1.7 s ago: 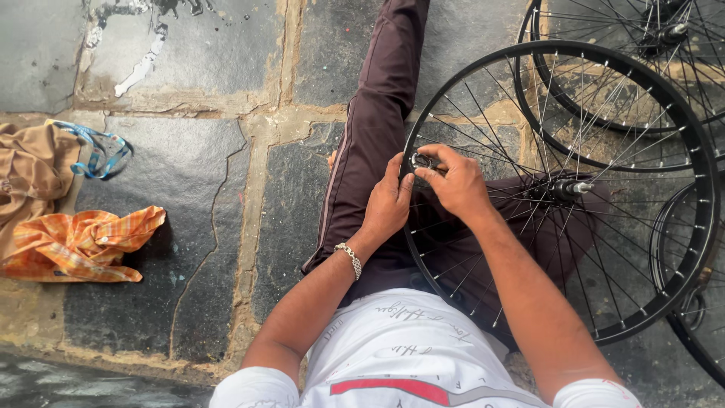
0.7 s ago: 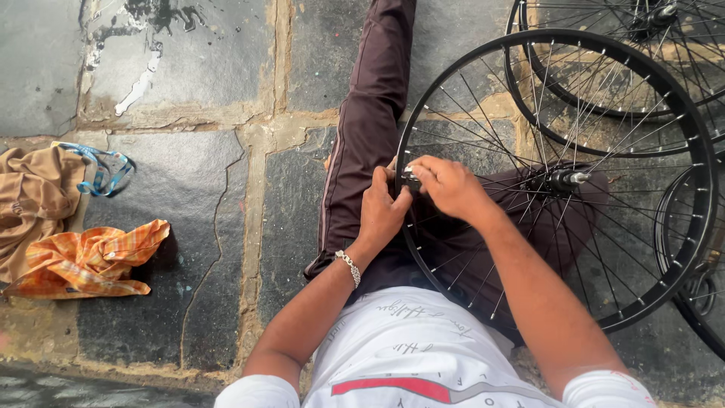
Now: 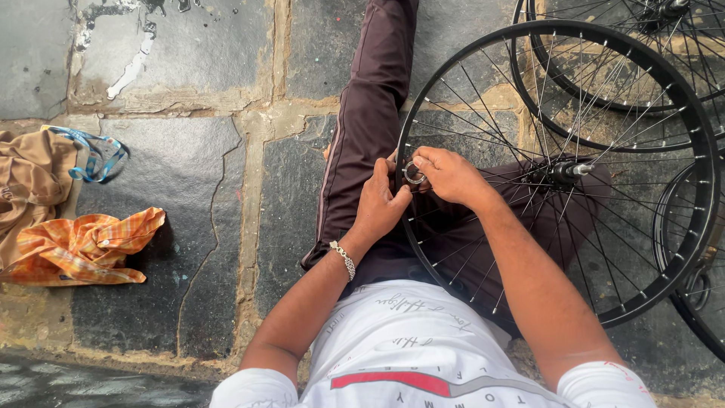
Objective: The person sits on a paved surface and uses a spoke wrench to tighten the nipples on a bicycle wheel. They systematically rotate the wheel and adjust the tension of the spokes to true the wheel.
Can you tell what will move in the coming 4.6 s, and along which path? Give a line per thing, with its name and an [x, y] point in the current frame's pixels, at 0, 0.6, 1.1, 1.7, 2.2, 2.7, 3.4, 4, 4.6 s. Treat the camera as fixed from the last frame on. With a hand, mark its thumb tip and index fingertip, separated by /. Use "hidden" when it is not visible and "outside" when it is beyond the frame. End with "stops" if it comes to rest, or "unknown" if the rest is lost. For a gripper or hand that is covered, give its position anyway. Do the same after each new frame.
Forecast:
right hand: [415, 160]/[415, 167] [416, 175]/[412, 161] [421, 178]/[423, 165] [413, 177]/[415, 175] [412, 184]/[422, 171] [414, 181]/[421, 178] [415, 184]/[425, 173] [419, 177]/[424, 164] [416, 172]/[425, 175]

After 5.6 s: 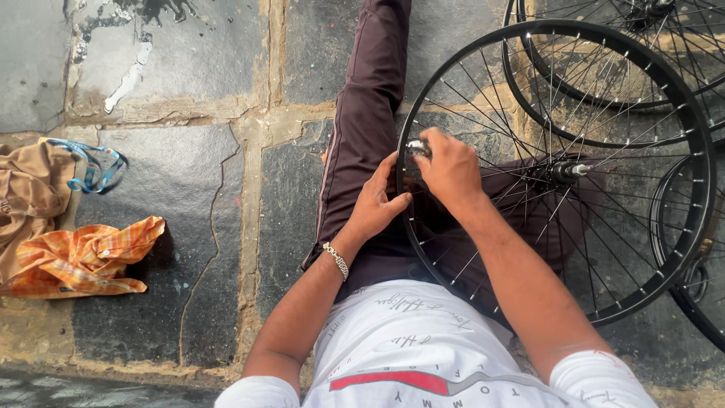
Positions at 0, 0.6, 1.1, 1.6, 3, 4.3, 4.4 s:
round metal spoke wrench: [418, 147] [421, 154] [424, 135] [433, 113] [412, 157] stops
right hand: [416, 157]/[426, 138] [411, 146]/[420, 157] [418, 144]/[432, 127] [437, 116]/[439, 113] [416, 152]/[418, 152] [418, 162]/[424, 145] [419, 166]/[420, 152]

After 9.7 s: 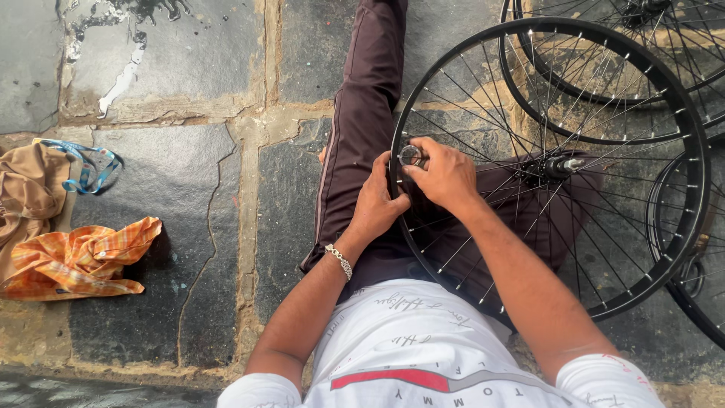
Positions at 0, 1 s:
round metal spoke wrench: [410, 155] [420, 141]
right hand: [405, 168]/[414, 143] [420, 145]/[426, 146]

